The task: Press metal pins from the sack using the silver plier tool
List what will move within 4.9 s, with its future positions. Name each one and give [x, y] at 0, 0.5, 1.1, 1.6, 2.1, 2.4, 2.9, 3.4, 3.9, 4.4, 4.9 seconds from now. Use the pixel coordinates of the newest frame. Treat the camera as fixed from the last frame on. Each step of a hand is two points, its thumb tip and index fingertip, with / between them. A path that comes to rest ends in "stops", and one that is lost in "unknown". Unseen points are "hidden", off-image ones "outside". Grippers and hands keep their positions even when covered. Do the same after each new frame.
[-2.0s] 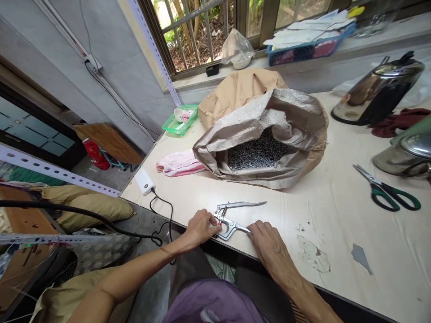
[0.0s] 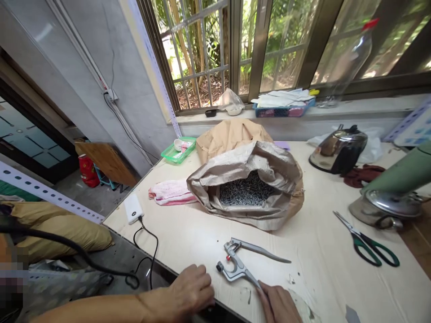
silver plier tool: [242, 266] [241, 266] [240, 267] [235, 255] [235, 270] [233, 270] [232, 269] [229, 272] [228, 273] [237, 274] [236, 271]
left hand: [210, 289]/[206, 292] [227, 199]/[233, 204] [230, 243]/[224, 239] [221, 265]/[226, 262] [218, 260]/[215, 263] [216, 265]/[215, 269] [214, 268]/[213, 273] [212, 276]/[209, 280] [213, 269]/[207, 271] [236, 283]/[238, 261] [236, 281]/[236, 265]

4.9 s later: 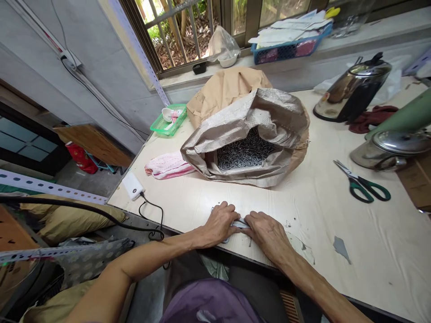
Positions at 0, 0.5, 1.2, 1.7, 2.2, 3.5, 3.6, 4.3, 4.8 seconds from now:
silver plier tool: [240, 224] [229, 227] [232, 221] [233, 223] hidden [228, 222] [228, 222] [229, 224] [237, 223]
left hand: [240, 232]/[239, 220] [211, 223]/[207, 228] [203, 229]/[199, 235] [213, 210]/[215, 213] [226, 161]/[230, 164] [214, 226]/[215, 229] [214, 228]/[214, 231] [213, 228]/[209, 233] [237, 231]/[236, 211]
right hand: [244, 224]/[246, 222] [247, 233]/[245, 233] [250, 223]/[247, 225] [251, 224]/[246, 221] unknown

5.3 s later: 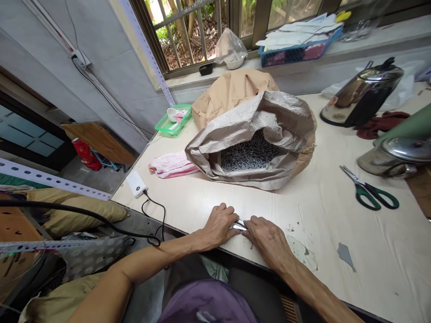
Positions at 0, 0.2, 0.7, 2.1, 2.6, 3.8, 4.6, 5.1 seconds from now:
silver plier tool: [240, 225] [234, 227] [231, 224] [233, 219] [233, 219] [233, 219] [231, 225] [229, 227]
left hand: [240, 232]/[238, 221] [231, 220]/[228, 201] [214, 228]/[212, 232] [229, 164]/[230, 167] [213, 180]/[213, 184] [203, 219]/[204, 222] [212, 225]/[207, 224] [217, 227]/[213, 232]
right hand: [245, 227]/[246, 225] [244, 230]/[245, 211] [246, 229]/[246, 236] [216, 222]/[203, 212] [188, 222]/[184, 217] [203, 221]/[203, 218] [243, 234]/[239, 228] [244, 233]/[241, 235]

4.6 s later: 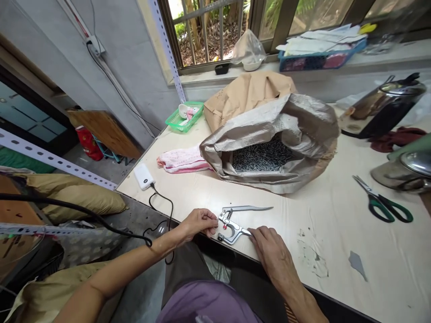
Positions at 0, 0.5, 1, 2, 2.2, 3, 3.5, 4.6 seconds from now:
silver plier tool: [238, 226] [237, 228] [237, 228] [237, 228] [238, 226] [236, 227] [234, 226] [248, 234]
left hand: [222, 224]/[216, 222] [227, 227]/[220, 232] [227, 231]/[220, 234] [224, 248]/[229, 253] [225, 246]/[229, 252] [221, 232]/[216, 238] [221, 233]/[217, 236] [246, 246]/[252, 226]
right hand: [253, 236]/[248, 230] [254, 235]/[250, 237] [255, 235]/[250, 237] [263, 208]/[255, 211] [256, 201]/[255, 207] [262, 239]/[248, 232] [246, 232]/[249, 200] [255, 239]/[254, 230]

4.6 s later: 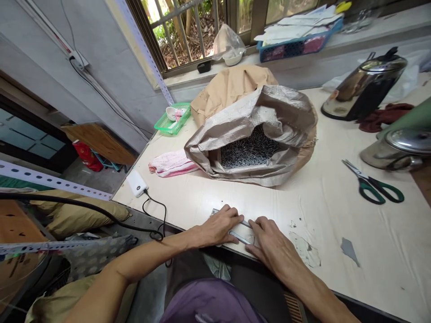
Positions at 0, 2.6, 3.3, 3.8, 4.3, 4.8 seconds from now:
silver plier tool: [242, 230] [232, 228] [229, 226] [229, 228] [230, 226] [230, 225]
left hand: [240, 243]/[244, 221] [224, 165]/[229, 167] [220, 233]/[214, 233] [219, 237]/[213, 239] [220, 237]/[213, 237] [223, 254]/[230, 255]
right hand: [247, 235]/[245, 225] [254, 237]/[248, 225] [257, 238]/[245, 228] [258, 240]/[245, 229] [253, 231]/[243, 223] [251, 203]/[243, 205]

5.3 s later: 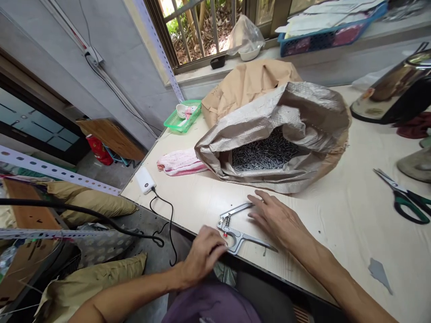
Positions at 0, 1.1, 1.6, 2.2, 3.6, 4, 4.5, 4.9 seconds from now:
left hand: [225, 246]/[227, 247] [230, 244]/[220, 242] [229, 245]/[220, 244] [231, 241]/[222, 245] [221, 220]/[217, 220] [226, 230]/[224, 232] [226, 234]/[223, 236] [224, 238]/[220, 241]
right hand: [252, 210]/[249, 203] [260, 240]/[247, 237] [261, 242]/[247, 234] [262, 243]/[248, 235] [259, 237]/[247, 224] [259, 241]/[244, 228] [256, 236]/[244, 229] [248, 238]/[242, 231]

